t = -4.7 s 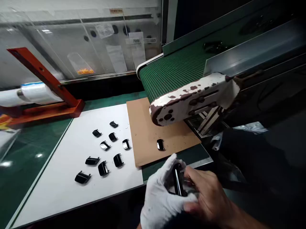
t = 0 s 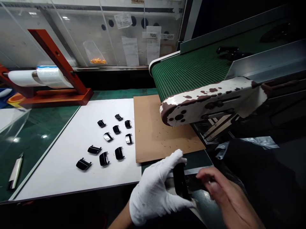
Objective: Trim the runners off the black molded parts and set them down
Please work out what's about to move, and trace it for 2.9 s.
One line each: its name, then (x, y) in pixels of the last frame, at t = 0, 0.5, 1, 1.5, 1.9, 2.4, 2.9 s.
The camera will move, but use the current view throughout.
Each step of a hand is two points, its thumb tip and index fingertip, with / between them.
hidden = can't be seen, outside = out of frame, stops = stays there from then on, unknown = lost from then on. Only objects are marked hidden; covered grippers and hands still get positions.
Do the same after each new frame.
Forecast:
glossy black molded part: (180, 181) (186, 189) (186, 190) (185, 187) (183, 183) stops
cream-handled trimming knife: hidden (197, 179) (194, 178) hidden hidden hidden (212, 186)
left hand: (197, 213)/(181, 151) (207, 228)/(188, 156) (204, 224)/(189, 157) (203, 217)/(185, 158) (204, 211)/(184, 155) (205, 216)/(183, 154) (201, 220)/(181, 153)
right hand: (212, 189)/(200, 185) outside/(197, 192) outside/(188, 181) (193, 226)/(187, 175) (188, 215)/(188, 180) (198, 219)/(194, 197) (218, 184)/(193, 180)

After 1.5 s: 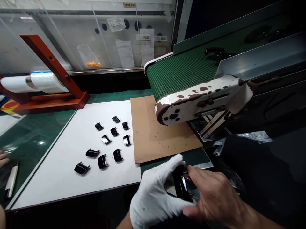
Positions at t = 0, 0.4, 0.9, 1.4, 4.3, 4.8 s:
glossy black molded part: (181, 184) (179, 180) (180, 179) (178, 178) (115, 173) (115, 173)
glossy black molded part: (212, 52) (212, 52) (212, 52) (212, 52) hidden (181, 177)
glossy black molded part: (227, 57) (227, 57) (227, 57) (227, 57) (190, 192) (219, 185)
black plastic runner: (219, 54) (219, 54) (219, 54) (219, 54) hidden (197, 180)
cream-handled trimming knife: hidden hidden hidden (206, 181) (228, 197) (236, 190)
left hand: (198, 212)/(180, 156) (199, 205)/(180, 153) (199, 210)/(179, 152) (195, 213)/(177, 151) (168, 175)/(176, 149) (182, 183)/(186, 153)
right hand: (188, 219)/(184, 172) (184, 210)/(185, 177) (192, 213)/(190, 193) (212, 178)/(190, 177) (198, 187)/(188, 181) (206, 178)/(199, 177)

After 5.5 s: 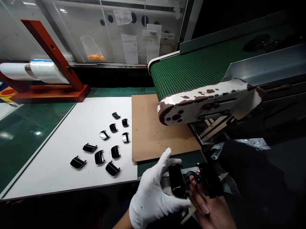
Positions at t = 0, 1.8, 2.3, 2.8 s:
glossy black molded part: (176, 181) (179, 197) (175, 206) (149, 152)
glossy black molded part: (210, 180) (200, 198) (196, 207) (203, 177)
black plastic runner: (192, 177) (188, 193) (184, 201) (212, 193)
cream-handled trimming knife: (190, 212) hidden (208, 202) (226, 198)
left hand: (192, 208)/(170, 148) outside/(177, 166) (187, 220)/(186, 205) (153, 157)/(153, 146)

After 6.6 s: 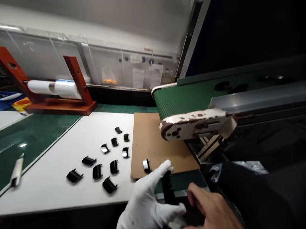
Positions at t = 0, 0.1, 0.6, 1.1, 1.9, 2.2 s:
glossy black molded part: (168, 190) (172, 200) (177, 208) stops
left hand: (183, 211)/(167, 167) (190, 226)/(172, 169) outside/(184, 176) outside/(177, 176) outside/(178, 179) outside/(178, 180)
right hand: outside/(191, 210) outside/(189, 211) outside/(182, 203) outside/(181, 204) stops

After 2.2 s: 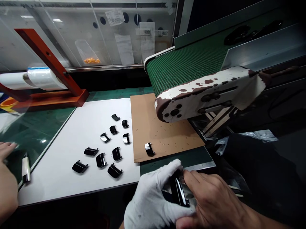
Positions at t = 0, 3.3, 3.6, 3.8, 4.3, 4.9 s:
glossy black molded part: (150, 149) hidden (169, 176) (174, 184) (179, 187) (176, 186)
cream-handled trimming knife: hidden hidden (205, 181) (202, 177) (202, 178) (211, 191)

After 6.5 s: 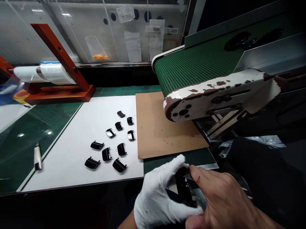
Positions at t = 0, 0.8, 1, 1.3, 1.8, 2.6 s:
glossy black molded part: (185, 187) (181, 180) (181, 181) (181, 181) (180, 180) (177, 176)
left hand: (205, 214)/(184, 157) (198, 204)/(180, 151) (198, 204)/(180, 151) (195, 201)/(180, 152) (196, 201)/(177, 152) (194, 196)/(176, 150)
right hand: outside/(186, 180) (182, 216)/(185, 168) (183, 219)/(184, 169) (183, 218)/(182, 168) (182, 213)/(183, 171) (181, 204)/(189, 186)

